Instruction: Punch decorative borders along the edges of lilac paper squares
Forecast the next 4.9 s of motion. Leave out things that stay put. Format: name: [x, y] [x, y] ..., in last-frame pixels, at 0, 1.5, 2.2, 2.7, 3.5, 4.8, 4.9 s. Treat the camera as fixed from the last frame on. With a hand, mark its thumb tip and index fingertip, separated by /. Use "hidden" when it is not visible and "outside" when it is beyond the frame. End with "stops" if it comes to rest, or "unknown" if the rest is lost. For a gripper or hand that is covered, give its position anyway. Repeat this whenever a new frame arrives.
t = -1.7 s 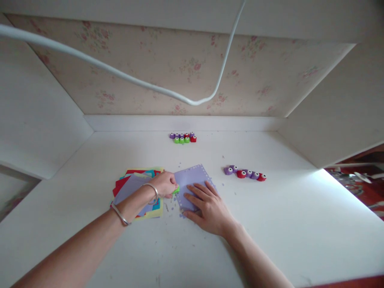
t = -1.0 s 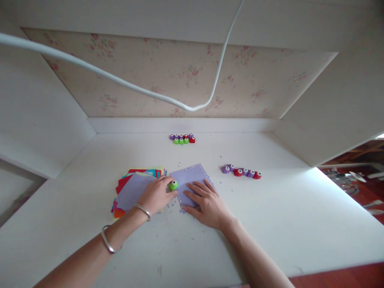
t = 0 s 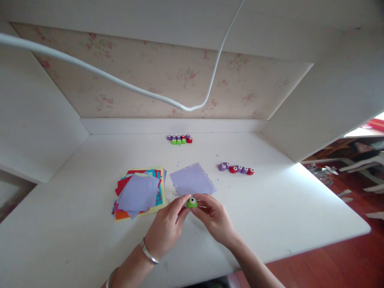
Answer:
green craft punch: [191, 203] [255, 172] stops
green craft punch: [175, 142] [175, 142] [176, 141] [173, 147] [176, 181] [177, 184] [177, 184]
left hand: [187, 210]/[191, 196] [181, 174]/[185, 173] [181, 145]/[179, 140] [177, 149]/[175, 147] [177, 183]/[176, 179] [175, 186]/[179, 181] [175, 186]/[178, 181]
right hand: [194, 209]/[191, 198] [229, 183]/[226, 180] [208, 184]/[204, 184] [195, 200]/[192, 185] [210, 200]/[196, 188] [206, 202]/[191, 191] [206, 202]/[191, 191]

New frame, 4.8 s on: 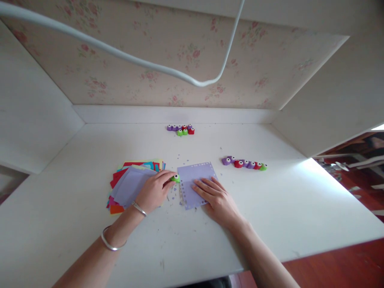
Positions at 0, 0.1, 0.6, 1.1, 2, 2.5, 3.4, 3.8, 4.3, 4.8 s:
left hand: [174, 181]/[178, 175] [174, 181]/[177, 175] [175, 180]/[178, 175] [174, 180]/[178, 174] [176, 181]/[179, 175] [177, 181]/[179, 174] [180, 176]/[180, 179] [180, 175]/[181, 179] [178, 179]/[178, 179] [178, 179]/[179, 180]
right hand: [207, 198]/[191, 186] [207, 198]/[191, 186] [208, 198]/[192, 186] [209, 200]/[191, 190] [193, 214]/[189, 192] stops

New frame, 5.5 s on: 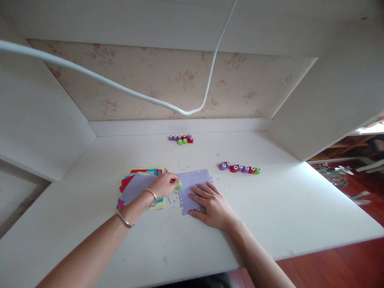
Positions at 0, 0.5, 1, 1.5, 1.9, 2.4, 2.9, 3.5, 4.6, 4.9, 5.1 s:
green craft punch: [178, 186] [174, 186] [178, 198] [220, 203] [261, 179] [236, 174] stops
green craft punch: [180, 142] [180, 142] [180, 142] [180, 142] [180, 142] [180, 142] [180, 142] [181, 141] [171, 182] [173, 185] [174, 186]
left hand: [180, 180]/[179, 186] [172, 189]/[175, 185] [175, 203]/[177, 192] [189, 212]/[192, 211] [187, 214]/[191, 218] [186, 215]/[191, 219] [180, 164]/[184, 163] [179, 146]/[185, 144] [169, 182]/[173, 180] [171, 185]/[176, 184] [172, 186]/[175, 182]
right hand: [192, 213]/[188, 196] [192, 214]/[188, 196] [193, 209]/[189, 191] [221, 209]/[219, 197] [258, 180]/[262, 177] [233, 175]/[236, 171] [209, 189]/[207, 189] [202, 203]/[198, 204] [196, 198]/[192, 199] [189, 195]/[186, 189] [184, 206]/[183, 191]

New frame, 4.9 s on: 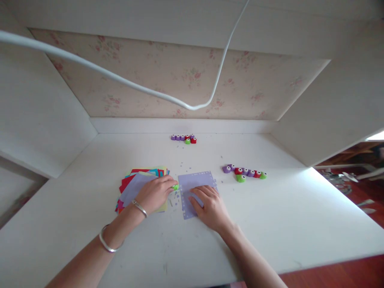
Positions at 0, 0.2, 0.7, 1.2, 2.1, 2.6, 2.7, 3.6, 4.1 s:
right hand: [192, 198]/[189, 193] [187, 210]/[186, 195] [192, 204]/[188, 191] [191, 206]/[187, 192] [191, 207]/[187, 194] [192, 203]/[189, 192] [192, 204]/[189, 192] [189, 211]/[186, 196] [200, 202]/[190, 189]

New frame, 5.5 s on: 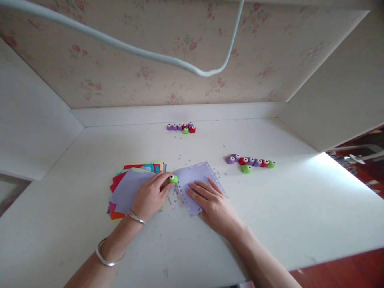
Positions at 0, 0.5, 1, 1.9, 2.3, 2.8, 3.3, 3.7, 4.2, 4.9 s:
right hand: [206, 204]/[185, 191] [201, 209]/[184, 193] [198, 210]/[184, 194] stops

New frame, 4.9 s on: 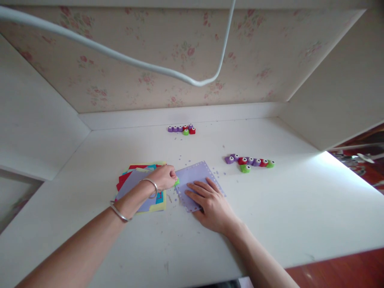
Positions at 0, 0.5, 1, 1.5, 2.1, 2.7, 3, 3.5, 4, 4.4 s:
green craft punch: [176, 182] [177, 182] [174, 182] [170, 181] [173, 206] [235, 203] [256, 186] [265, 174] [256, 170] [256, 170]
lilac paper square with punched border: [198, 185] [199, 186] [199, 185] [197, 187] [195, 193] stops
left hand: [174, 181]/[172, 182] [174, 181]/[172, 182] [174, 175]/[173, 183] [169, 184]/[173, 176] [171, 212]/[171, 195] [198, 235]/[207, 220] [199, 236]/[213, 225] [198, 226]/[211, 226] [187, 164]/[191, 165] [189, 136]/[188, 128]
right hand: [196, 208]/[184, 194] [196, 209]/[184, 194] [197, 209]/[184, 194] [197, 209]/[184, 194] [187, 222]/[185, 194] [234, 209]/[234, 192] [254, 189]/[256, 184] [263, 173]/[266, 173] [268, 169]/[264, 169] [273, 168]/[266, 172]

